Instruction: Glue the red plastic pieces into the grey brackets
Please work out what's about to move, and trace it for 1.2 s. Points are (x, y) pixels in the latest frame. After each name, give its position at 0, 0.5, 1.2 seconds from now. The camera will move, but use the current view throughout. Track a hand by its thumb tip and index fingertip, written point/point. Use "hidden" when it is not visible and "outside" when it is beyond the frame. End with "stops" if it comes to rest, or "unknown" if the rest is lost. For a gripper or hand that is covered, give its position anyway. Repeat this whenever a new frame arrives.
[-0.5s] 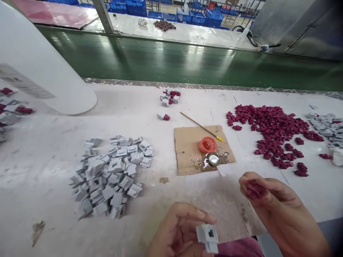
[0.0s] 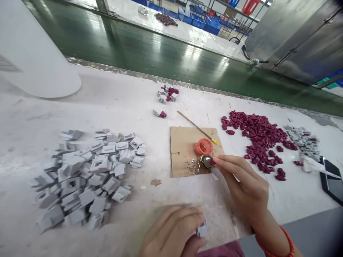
red plastic piece: (212, 162) (210, 162) (203, 215)
right hand: (222, 165)/(214, 161) (220, 165)/(210, 163) (212, 217)/(208, 218)

